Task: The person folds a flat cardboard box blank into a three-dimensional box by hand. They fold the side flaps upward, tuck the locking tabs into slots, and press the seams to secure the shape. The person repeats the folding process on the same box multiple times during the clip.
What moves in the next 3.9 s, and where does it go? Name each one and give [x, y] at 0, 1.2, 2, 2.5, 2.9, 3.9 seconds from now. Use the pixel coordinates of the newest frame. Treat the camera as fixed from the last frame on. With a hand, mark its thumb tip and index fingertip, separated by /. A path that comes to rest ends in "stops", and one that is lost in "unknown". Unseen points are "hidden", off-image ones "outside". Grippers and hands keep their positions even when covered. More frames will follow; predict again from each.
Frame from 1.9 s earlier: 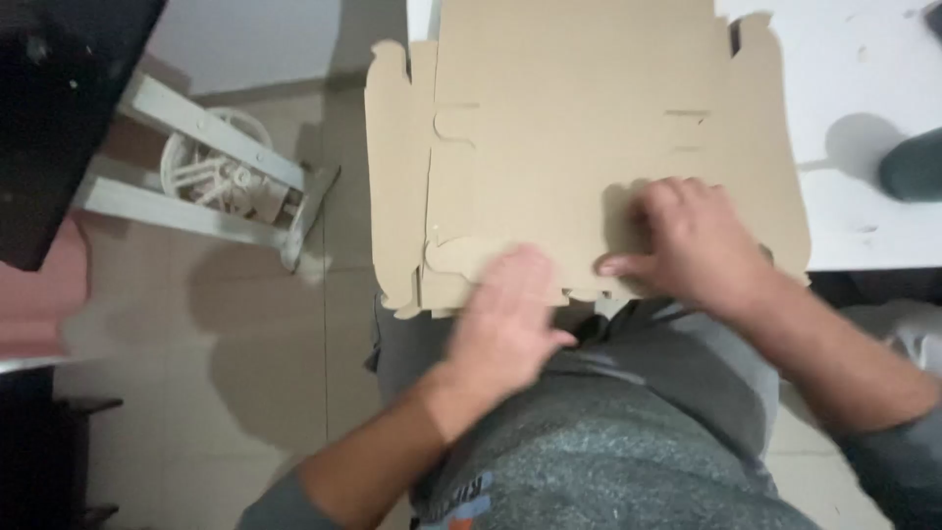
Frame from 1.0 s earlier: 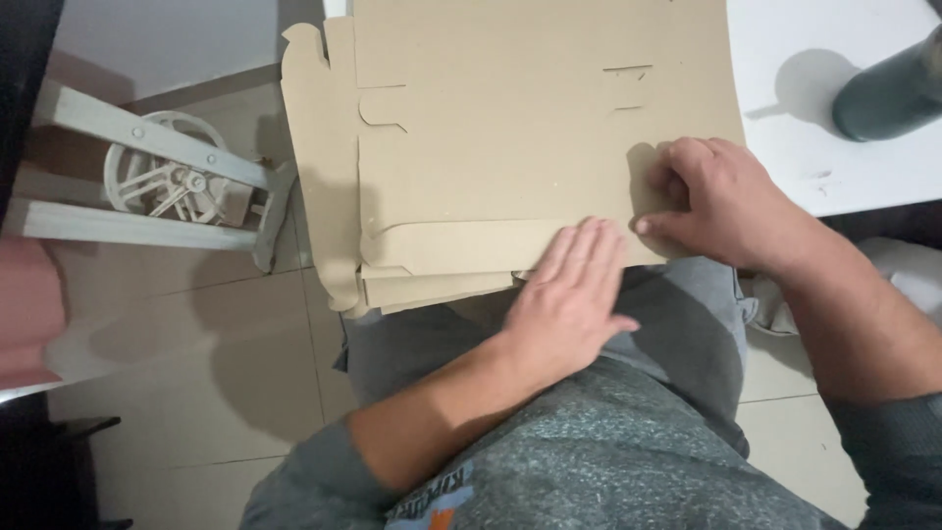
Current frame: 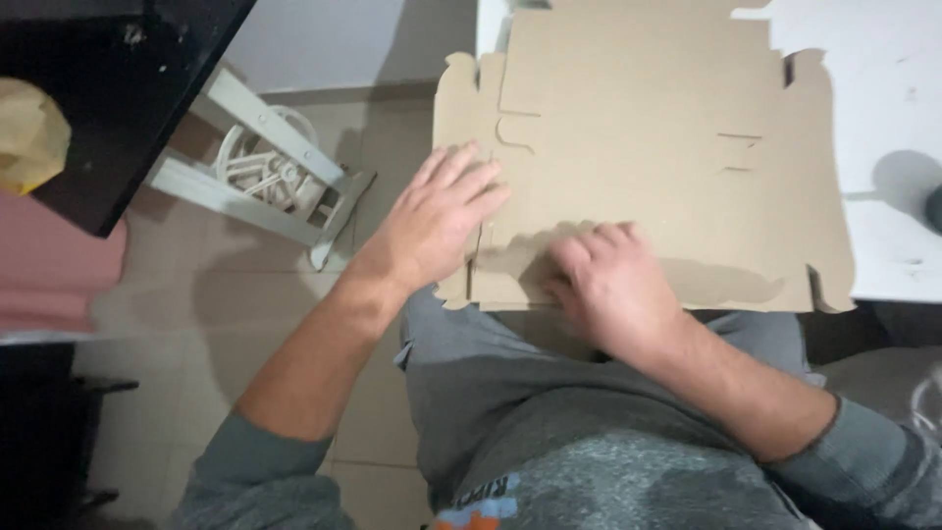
brown cardboard box blank: [636, 140] [568, 182] [573, 182] [584, 177] [589, 180] [588, 171]
left hand: [456, 212]/[508, 186] [635, 270]/[632, 269] [681, 277]/[640, 189] [604, 274]/[566, 179] [574, 336]/[575, 217] [542, 261]/[522, 199]
right hand: [559, 293]/[559, 259] [689, 283]/[672, 248] [678, 271]/[708, 217] [661, 276]/[718, 216] [681, 271]/[720, 204] [655, 274]/[692, 208]

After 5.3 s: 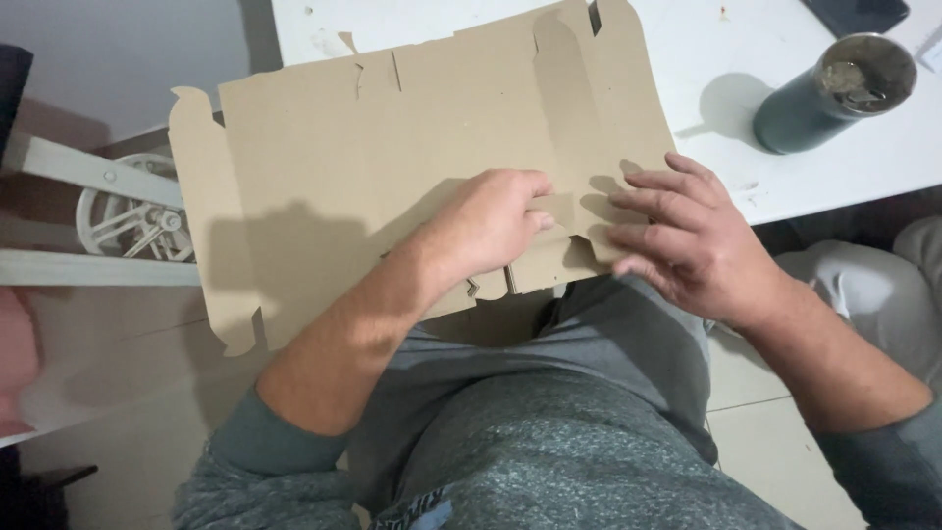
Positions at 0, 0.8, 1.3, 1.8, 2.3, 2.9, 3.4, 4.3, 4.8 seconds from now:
brown cardboard box blank: [427, 174] [440, 160] [412, 169] [418, 162] [460, 153] [455, 155] [438, 161] [460, 158] [373, 194]
left hand: [554, 222]/[549, 193] [403, 267]/[359, 171] [386, 337]/[360, 276] [394, 258]/[391, 252] [395, 278]/[339, 208] [439, 286]/[385, 189] [221, 298]/[237, 273] [333, 313]/[273, 251] [195, 238]/[207, 177]
right hand: [611, 271]/[608, 233] [630, 250]/[666, 133] [503, 244]/[501, 232] [414, 282]/[388, 216] [420, 263]/[427, 170] [445, 285]/[439, 198] [433, 283]/[419, 203] [444, 291]/[443, 217] [382, 334]/[365, 332]

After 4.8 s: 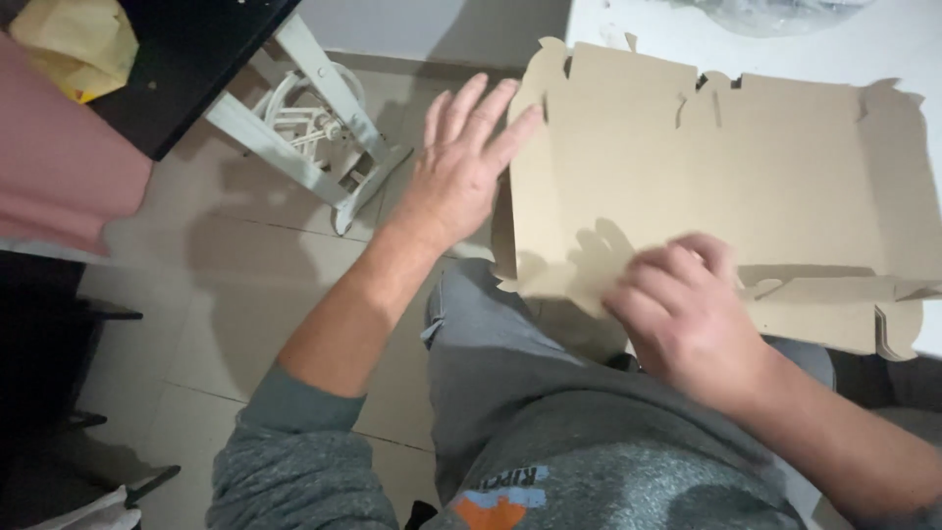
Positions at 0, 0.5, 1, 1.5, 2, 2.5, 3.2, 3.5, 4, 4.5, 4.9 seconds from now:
brown cardboard box blank: [714, 184] [597, 179] [650, 166] [676, 166] [672, 160] [680, 159] [669, 166] [664, 165] [698, 167] [685, 163] [689, 161]
left hand: [474, 153]/[528, 110] [528, 332]/[531, 314] [681, 360]/[704, 283] [721, 332]/[720, 300] [702, 303]/[707, 294] [692, 267]/[668, 260] [675, 274]/[681, 175] [711, 303]/[727, 203] [592, 238]/[590, 174] [611, 281]/[635, 216] [643, 245]/[629, 217]
right hand: [630, 305]/[619, 296] [774, 315]/[729, 283] [786, 311]/[769, 289] [780, 330]/[806, 340] [729, 346]/[755, 304] [708, 296]/[738, 276] [717, 299]/[780, 233] [721, 313]/[756, 233] [702, 308]/[752, 235] [706, 267]/[716, 250] [731, 264]/[738, 251]

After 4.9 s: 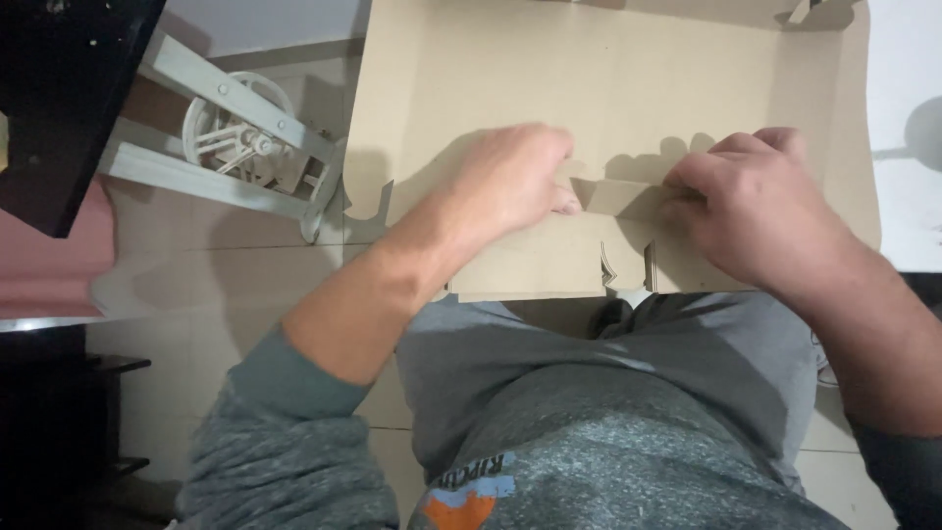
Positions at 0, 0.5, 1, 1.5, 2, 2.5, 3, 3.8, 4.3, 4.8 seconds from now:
brown cardboard box blank: [606, 100] [636, 112] [653, 99] [652, 98] [662, 92] [654, 96] [658, 103] [664, 91] [641, 104] [489, 131]
left hand: [576, 208]/[557, 178] [533, 236]/[525, 155] [516, 276]/[504, 142] [449, 189]/[456, 142] [542, 200]/[521, 186] [614, 223]/[581, 115] [443, 245]/[444, 180] [489, 219]/[440, 152] [376, 185]/[405, 128] [497, 343]/[496, 329]
right hand: [675, 207]/[681, 190] [689, 220]/[709, 188] [574, 264]/[568, 175] [589, 269]/[565, 195] [598, 188]/[604, 164] [603, 221]/[619, 176] [609, 201]/[653, 146] [574, 210]/[599, 151] [557, 223]/[553, 217] [643, 219]/[630, 206]

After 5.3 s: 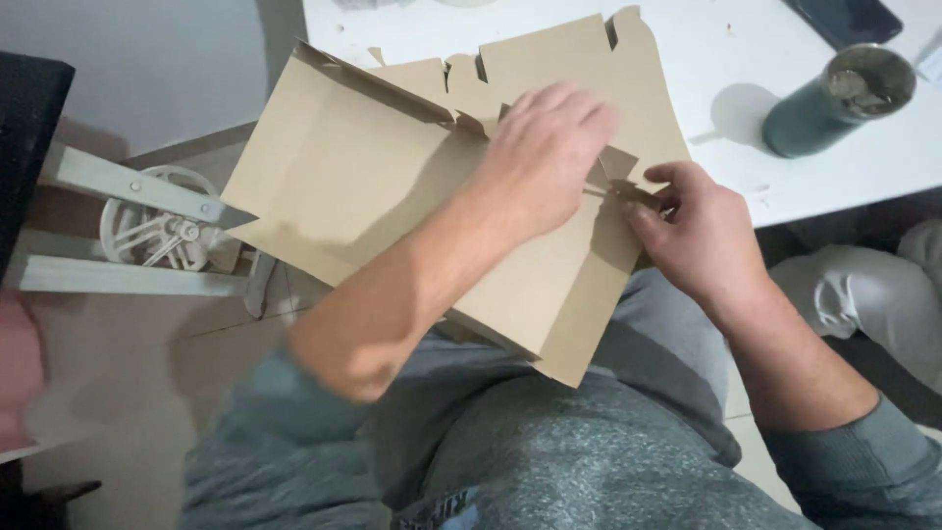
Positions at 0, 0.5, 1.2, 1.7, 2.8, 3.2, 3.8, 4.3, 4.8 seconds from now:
brown cardboard box blank: [442, 221] [442, 227] [425, 216] [422, 208] [422, 208] [421, 194] [412, 191] [401, 189] [403, 189]
left hand: [575, 145]/[604, 129] [576, 176]/[580, 170] [568, 151]/[567, 145] [560, 150]/[561, 150] [545, 146]/[565, 140] [501, 254]/[537, 213] [530, 280]/[536, 279] [520, 282]/[520, 296] [528, 283]/[531, 288]
right hand: [632, 211]/[655, 176] [647, 192]/[650, 187] [623, 166]/[626, 151] [613, 163]/[605, 154] [607, 148]/[610, 142] [591, 339]/[603, 295] [581, 290]/[589, 290] [576, 288]/[590, 296] [559, 297]/[570, 297]

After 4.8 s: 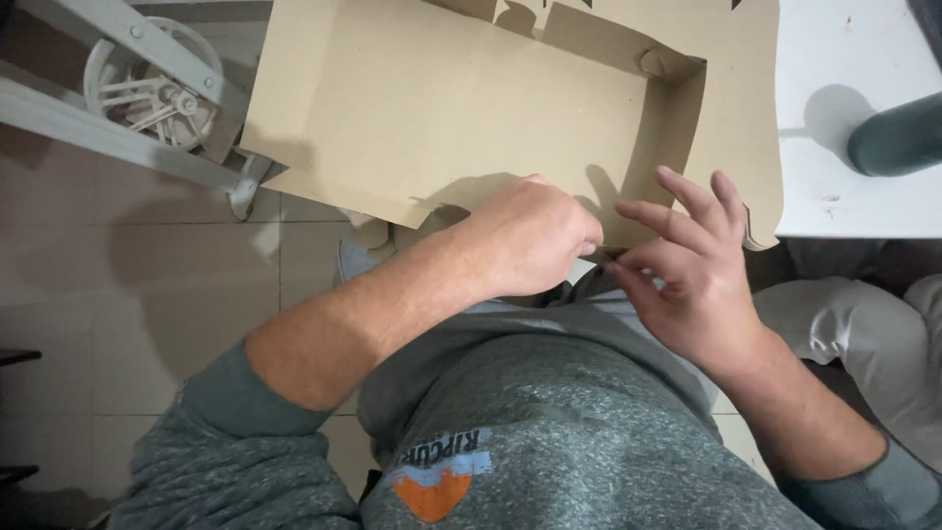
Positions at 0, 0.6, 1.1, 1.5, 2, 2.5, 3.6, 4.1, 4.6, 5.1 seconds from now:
brown cardboard box blank: [478, 115] [476, 125] [479, 142] [467, 176] [549, 163] [560, 177] [571, 213] [557, 209] [562, 226] [551, 234]
left hand: [592, 245]/[590, 252] [417, 216]/[460, 155] [528, 254]/[536, 228] [579, 76]/[612, 77] [459, 91]/[449, 83] [461, 123]/[471, 108] [438, 142]/[443, 146] [426, 146]/[441, 140] [409, 154]/[415, 159] [405, 161]/[414, 167]
right hand: [616, 267]/[632, 268] [630, 266]/[648, 228] [652, 143]/[640, 133] [551, 280]/[619, 196] [628, 60]/[630, 1] [545, 73]/[543, 61] [513, 136]/[514, 129] [547, 120]/[523, 75] [526, 134]/[535, 123] [523, 132]/[528, 130]

